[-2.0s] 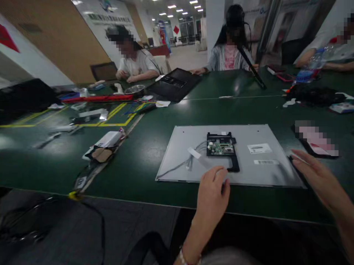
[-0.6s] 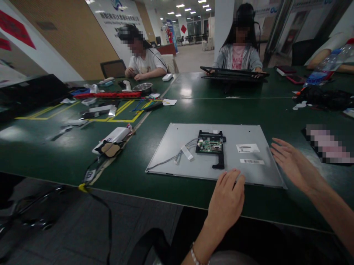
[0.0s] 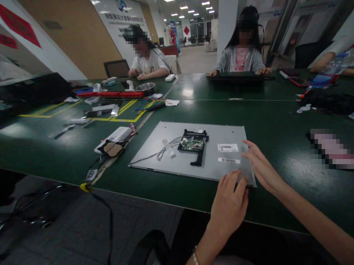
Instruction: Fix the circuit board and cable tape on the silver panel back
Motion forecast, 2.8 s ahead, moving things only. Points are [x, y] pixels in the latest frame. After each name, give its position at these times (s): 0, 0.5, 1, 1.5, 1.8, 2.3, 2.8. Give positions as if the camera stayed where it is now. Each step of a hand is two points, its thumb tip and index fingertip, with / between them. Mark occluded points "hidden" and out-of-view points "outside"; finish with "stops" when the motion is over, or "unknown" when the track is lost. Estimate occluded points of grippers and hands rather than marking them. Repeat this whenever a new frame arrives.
silver display panel: [195, 151] [183, 148] stops
circuit board in black bracket with cables: [192, 142] [192, 142] [192, 142] [180, 136] [176, 133] [173, 130] [172, 130]
long white tape strip: [169, 148] [169, 148] [169, 148] [169, 148] [169, 148] [162, 145] [157, 143]
left hand: [244, 191]/[249, 180] [244, 191]/[248, 177] [214, 165]/[218, 155] [188, 143]/[188, 136] [184, 136]/[183, 130] [178, 131]/[178, 124] [153, 139]/[158, 134]

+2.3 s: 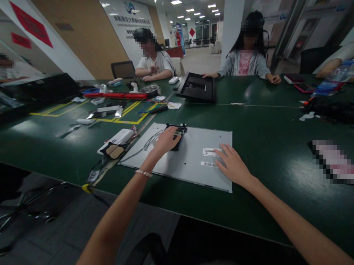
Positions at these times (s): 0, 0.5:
left hand: [179, 135]/[179, 129] [154, 142]/[159, 138]

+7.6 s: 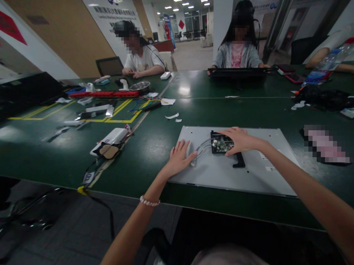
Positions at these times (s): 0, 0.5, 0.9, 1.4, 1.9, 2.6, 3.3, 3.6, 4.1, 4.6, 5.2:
circuit board in black bracket with cables: [225, 144] [230, 149] stops
long white tape strip: [172, 116] [172, 116] [172, 116] [172, 116] hidden hidden hidden hidden [164, 114] [163, 116] [170, 114]
left hand: [196, 153]/[191, 142] [196, 155]/[191, 144] [198, 158]/[191, 145] [179, 122]/[178, 114] [180, 120]/[178, 118] [176, 120]/[176, 119] [176, 116]/[177, 117] [174, 119]/[175, 120] [175, 120]/[175, 122] [180, 120]/[177, 122] [172, 117]/[174, 117]
right hand: [226, 155]/[217, 132] [231, 160]/[223, 136] [230, 160]/[227, 134] [249, 151]/[250, 138] [247, 154]/[246, 140] [247, 155]/[245, 143] stops

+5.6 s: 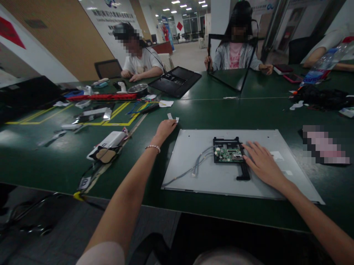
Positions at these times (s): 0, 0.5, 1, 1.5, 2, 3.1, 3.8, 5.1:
long white tape strip: [170, 116] [169, 115] [169, 114] hidden hidden [200, 147] [199, 150] [199, 154]
short white tape piece: [177, 119] [177, 119] [184, 122] [192, 126] [214, 145] [244, 147] stops
left hand: [176, 124]/[177, 123] [177, 122]/[176, 122] [174, 121]/[175, 121] [188, 126]/[192, 126] [209, 148]/[214, 146] [201, 160]/[206, 158] [204, 160]/[206, 153] [201, 162]/[204, 158]
right hand: [245, 158]/[243, 146] [245, 157]/[243, 146] [245, 157]/[242, 146] [243, 151]/[239, 136] [222, 148]/[217, 148] [246, 146]/[242, 146] [247, 149]/[242, 148] [249, 148]/[243, 147]

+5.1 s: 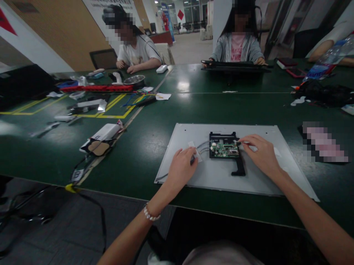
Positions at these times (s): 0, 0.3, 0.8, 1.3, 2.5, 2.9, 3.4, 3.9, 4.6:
short white tape piece: [237, 141] [237, 142] [237, 140] [238, 135] [227, 133] stops
left hand: [195, 158]/[199, 153] [195, 155]/[198, 154] [195, 157]/[199, 156] [197, 156]/[201, 151] [222, 171]/[224, 156] [222, 172]/[224, 156] [222, 172]/[224, 156] [220, 169]/[223, 153] [215, 164]/[218, 152]
right hand: [245, 144]/[239, 143] [245, 144]/[238, 143] [246, 143]/[239, 142] [243, 134]/[236, 132] [229, 135]/[225, 136] [230, 135]/[225, 135] [231, 134]/[226, 130] [280, 159]/[278, 148] [287, 171]/[288, 155]

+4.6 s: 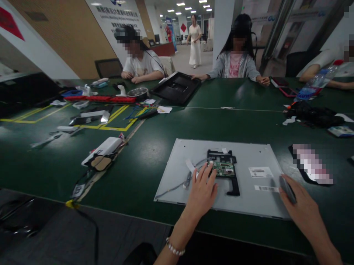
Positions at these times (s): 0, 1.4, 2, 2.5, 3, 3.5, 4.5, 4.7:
silver display panel: [226, 177] [220, 174] [201, 170] [190, 166] [183, 164] [177, 161] [173, 161] [173, 161]
left hand: [214, 183]/[218, 171] [249, 219]/[247, 196] [249, 219]/[245, 194] [228, 205]/[226, 184] [219, 200]/[216, 181] [207, 193]/[208, 175] [187, 169]/[188, 156] [180, 162]/[181, 151]
right hand: [281, 191]/[282, 175] [270, 196]/[267, 179] [247, 193]/[243, 176] [229, 190]/[224, 175] [219, 187]/[215, 171] [210, 181]/[207, 167] [204, 180]/[203, 165] unknown

